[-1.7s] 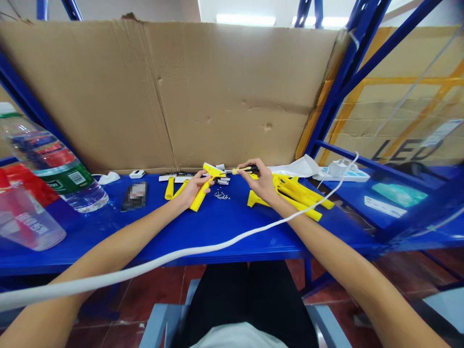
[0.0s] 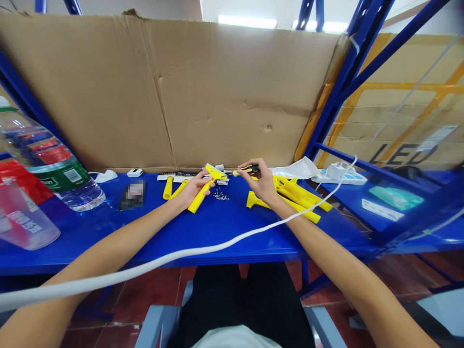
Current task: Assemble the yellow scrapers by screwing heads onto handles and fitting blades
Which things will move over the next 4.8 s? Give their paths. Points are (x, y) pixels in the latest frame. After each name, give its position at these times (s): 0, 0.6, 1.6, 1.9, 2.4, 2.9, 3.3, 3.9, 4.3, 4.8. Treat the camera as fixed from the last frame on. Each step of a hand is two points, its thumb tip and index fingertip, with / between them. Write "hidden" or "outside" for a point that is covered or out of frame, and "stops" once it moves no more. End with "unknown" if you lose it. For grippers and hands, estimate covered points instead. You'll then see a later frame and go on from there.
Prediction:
right hand: (238, 171)/(245, 166) (240, 173)/(246, 164) (239, 172)/(246, 161) (240, 172)/(248, 156) (239, 171)/(247, 162) stops

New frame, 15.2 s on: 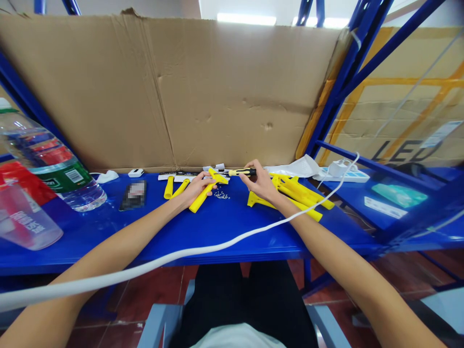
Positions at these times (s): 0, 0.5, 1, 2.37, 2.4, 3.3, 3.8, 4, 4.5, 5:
right hand: (239, 174)/(246, 172) (239, 173)/(248, 169) (244, 165)/(250, 169) (240, 173)/(247, 171) (240, 173)/(247, 172) (239, 174)/(247, 177) (242, 170)/(248, 171) (241, 173)/(246, 171) (240, 170)/(248, 177) (242, 167)/(251, 178)

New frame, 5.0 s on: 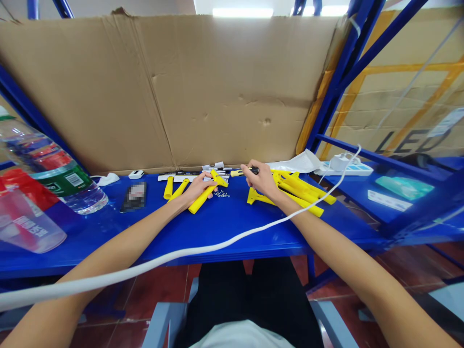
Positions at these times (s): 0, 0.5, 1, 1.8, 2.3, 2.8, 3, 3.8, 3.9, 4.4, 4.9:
yellow scraper: (208, 191) (208, 191) (196, 170) (191, 166) (190, 168) (192, 168) (192, 169) (196, 171) (196, 171) (204, 177) (204, 177)
black and yellow screwdriver: (242, 172) (244, 171) (246, 167) (240, 181) (234, 187) stops
black and white card sleeve: hidden hidden hidden hidden hidden (213, 162) (213, 163) (225, 156) (223, 158) (219, 160) (220, 163)
left hand: (219, 184)/(212, 177) (219, 182)/(212, 176) (202, 162)/(195, 157) (195, 160)/(191, 152) (194, 159)/(190, 153) (196, 160)/(192, 155) (197, 161)/(194, 155) (198, 161)/(196, 157) (199, 161)/(197, 156) (205, 163)/(204, 159) (205, 165)/(203, 160)
right hand: (240, 164)/(249, 175) (241, 163)/(252, 175) (244, 166)/(241, 165) (235, 186)/(240, 178) (226, 167)/(223, 164) (220, 166)/(218, 164) (219, 167)/(219, 166) (236, 164)/(236, 161) (230, 166)/(235, 164) (227, 167)/(234, 158) (227, 167)/(234, 162)

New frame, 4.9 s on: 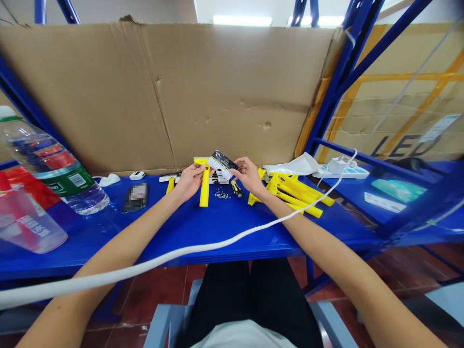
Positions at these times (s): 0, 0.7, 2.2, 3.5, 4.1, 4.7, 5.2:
yellow scraper: (206, 178) (209, 182) (183, 155) (198, 166) (209, 173) (226, 175) (224, 178)
black and white card sleeve: (222, 164) (223, 174) (219, 180) (205, 189) (208, 185) (222, 169) (218, 171)
left hand: (207, 166)/(205, 162) (211, 169)/(208, 167) (176, 145)/(175, 141) (197, 155)/(189, 159) (209, 161)/(201, 148) (200, 154)/(213, 160) (218, 171)/(215, 168)
right hand: (229, 169)/(235, 164) (220, 182)/(230, 172) (221, 187)/(223, 189) (210, 184)/(209, 180) (212, 178)/(215, 178) (226, 162)/(230, 166) (223, 170)/(233, 157)

